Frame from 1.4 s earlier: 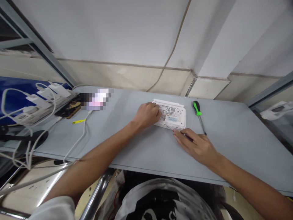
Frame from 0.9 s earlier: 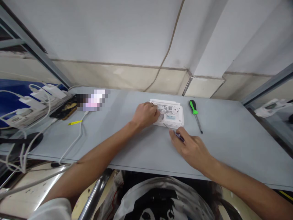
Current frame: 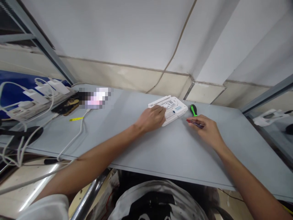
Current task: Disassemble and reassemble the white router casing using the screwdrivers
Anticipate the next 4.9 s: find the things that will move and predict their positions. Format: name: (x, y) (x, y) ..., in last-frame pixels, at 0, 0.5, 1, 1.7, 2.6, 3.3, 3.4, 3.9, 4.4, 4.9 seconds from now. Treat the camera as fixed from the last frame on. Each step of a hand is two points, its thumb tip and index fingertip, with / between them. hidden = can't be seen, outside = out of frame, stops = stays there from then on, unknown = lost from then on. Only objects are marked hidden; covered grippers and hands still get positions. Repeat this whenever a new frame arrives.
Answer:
white router cover with label: (170, 110) (168, 108) (169, 108) (169, 108) (171, 110) (171, 110) (170, 110) (169, 109) (164, 108) (164, 110)
white router casing shell: (173, 119) (170, 119) (171, 119) (170, 120) (168, 124) (168, 124) (167, 125) (171, 123) (170, 123) (163, 126)
small purple-handled screwdriver: (193, 122) (186, 126) (192, 122) (187, 127) (202, 119) (193, 132) (191, 132) (192, 130) (194, 124) (191, 128)
left hand: (162, 113)/(164, 113) (153, 108)/(158, 108) (154, 109)/(157, 110) (154, 109)/(158, 110) (155, 109)/(159, 111) (156, 111)/(158, 114) (156, 111)/(158, 115) (157, 118)/(159, 119) (157, 119)/(157, 123) (150, 111)/(149, 116)
right hand: (189, 123)/(186, 120) (185, 125)/(181, 122) (189, 120)/(186, 119) (184, 126)/(179, 125) (195, 118)/(195, 114) (187, 130)/(183, 129) (186, 130)/(183, 130) (189, 129)/(187, 130) (189, 121)/(188, 124) (186, 125)/(182, 125)

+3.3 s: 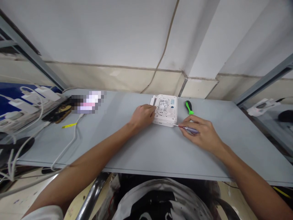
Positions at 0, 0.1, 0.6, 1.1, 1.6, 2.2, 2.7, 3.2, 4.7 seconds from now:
white router cover with label: (166, 109) (165, 109) (164, 108) (159, 108) (158, 110) (159, 107) (159, 108) (158, 108) (161, 110)
small purple-handled screwdriver: (188, 129) (186, 129) (187, 127) (189, 120) (186, 124) (178, 116) (179, 118) (178, 120) (205, 124)
left hand: (151, 111)/(153, 114) (150, 111)/(153, 115) (153, 118)/(154, 119) (152, 119)/(153, 123) (145, 112)/(144, 117) (148, 113)/(148, 118) (149, 113)/(148, 118) (148, 113)/(147, 119) (147, 107)/(154, 105)
right hand: (182, 128)/(178, 127) (181, 128)/(178, 128) (184, 127)/(182, 127) (184, 119)/(183, 122) (180, 123)/(177, 123) (177, 118)/(176, 124) (178, 120)/(175, 125) (174, 119)/(174, 125) (201, 113)/(200, 114)

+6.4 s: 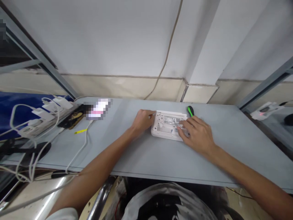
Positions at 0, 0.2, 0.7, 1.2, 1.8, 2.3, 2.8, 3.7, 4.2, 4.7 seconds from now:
white router cover with label: (170, 125) (170, 124) (170, 125) (172, 126) (169, 125) (172, 128) (171, 128) (165, 125) (166, 125) (184, 110)
white router casing shell: (168, 137) (169, 136) (169, 136) (171, 138) (168, 137) (171, 142) (170, 142) (162, 137) (164, 138) (168, 129)
right hand: (177, 128)/(176, 125) (173, 134)/(168, 111) (176, 135)/(170, 114) (177, 127)/(173, 115) (173, 138)/(169, 120) (179, 130)/(174, 114) (181, 141)/(173, 116) (164, 138)/(164, 110) (163, 135)/(162, 112) (186, 112)/(185, 99)

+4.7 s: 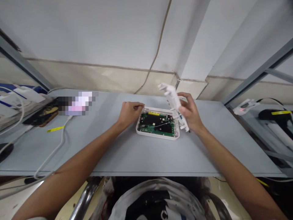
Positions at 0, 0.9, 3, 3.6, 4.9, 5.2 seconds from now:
white router cover with label: (175, 106) (184, 106) (176, 110) (164, 112) (152, 123) (154, 123)
white router casing shell: (158, 126) (158, 126) (157, 138) stops
left hand: (139, 107)/(146, 107) (146, 112)/(153, 110) unknown
right hand: (177, 108)/(176, 95) (198, 98)/(176, 97) (188, 103)/(169, 109) (177, 102)/(170, 103) (163, 118)/(162, 120) (165, 118)/(164, 120)

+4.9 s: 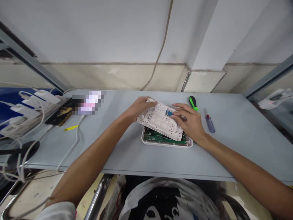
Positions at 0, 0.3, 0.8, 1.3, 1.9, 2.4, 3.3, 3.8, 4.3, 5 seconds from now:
white router cover with label: (161, 120) (162, 119) (164, 122) (169, 123) (168, 120) (158, 103) (173, 104) (168, 104) stops
white router casing shell: (167, 138) (167, 138) (167, 138) (167, 138) (167, 138) (167, 138) (167, 138) (167, 138) (167, 138) (170, 131)
small purple-handled screwdriver: (209, 122) (209, 122) (209, 122) (209, 122) (209, 122) (209, 122) (209, 122) (211, 122) (225, 99) (189, 134)
left hand: (159, 103)/(157, 106) (159, 104)/(158, 107) (161, 106)/(159, 107) (164, 106)/(162, 108) (164, 104)/(162, 104) (150, 91)/(147, 94) (164, 106)/(166, 105) (165, 114)/(165, 110) stops
right hand: (172, 115)/(172, 116) (175, 115)/(174, 116) (178, 116)/(176, 117) (183, 116)/(179, 117) (186, 114)/(182, 115) (174, 130)/(170, 129) (200, 102)/(198, 104) (207, 111)/(211, 108) (229, 89)/(225, 85) (181, 141)/(185, 139)

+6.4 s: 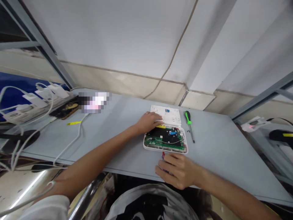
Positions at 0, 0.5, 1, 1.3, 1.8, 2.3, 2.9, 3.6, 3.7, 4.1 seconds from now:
green circuit board: (165, 137) (166, 137) (166, 136) (166, 136) (166, 135) (165, 136) (164, 136) (177, 118) (177, 117) (180, 120)
small purple-handled screwdriver: (164, 158) (164, 157) (186, 162) (208, 124) (199, 127) (216, 130) stops
left hand: (163, 122)/(163, 121) (160, 147)/(172, 124) (159, 145)/(172, 123) (159, 144)/(170, 127) (159, 144)/(171, 128) (158, 144)/(171, 129) (165, 121)/(166, 126) (168, 124)/(170, 119) (167, 125)/(168, 119) (162, 125)/(166, 120)
right hand: (161, 172)/(158, 170) (161, 168)/(158, 167) (176, 157)/(172, 161) (203, 115)/(200, 113) (198, 119)/(195, 118) (167, 145)/(164, 135) (175, 145)/(165, 146) (193, 123)/(191, 117) (193, 121)/(190, 116) (192, 119)/(189, 116)

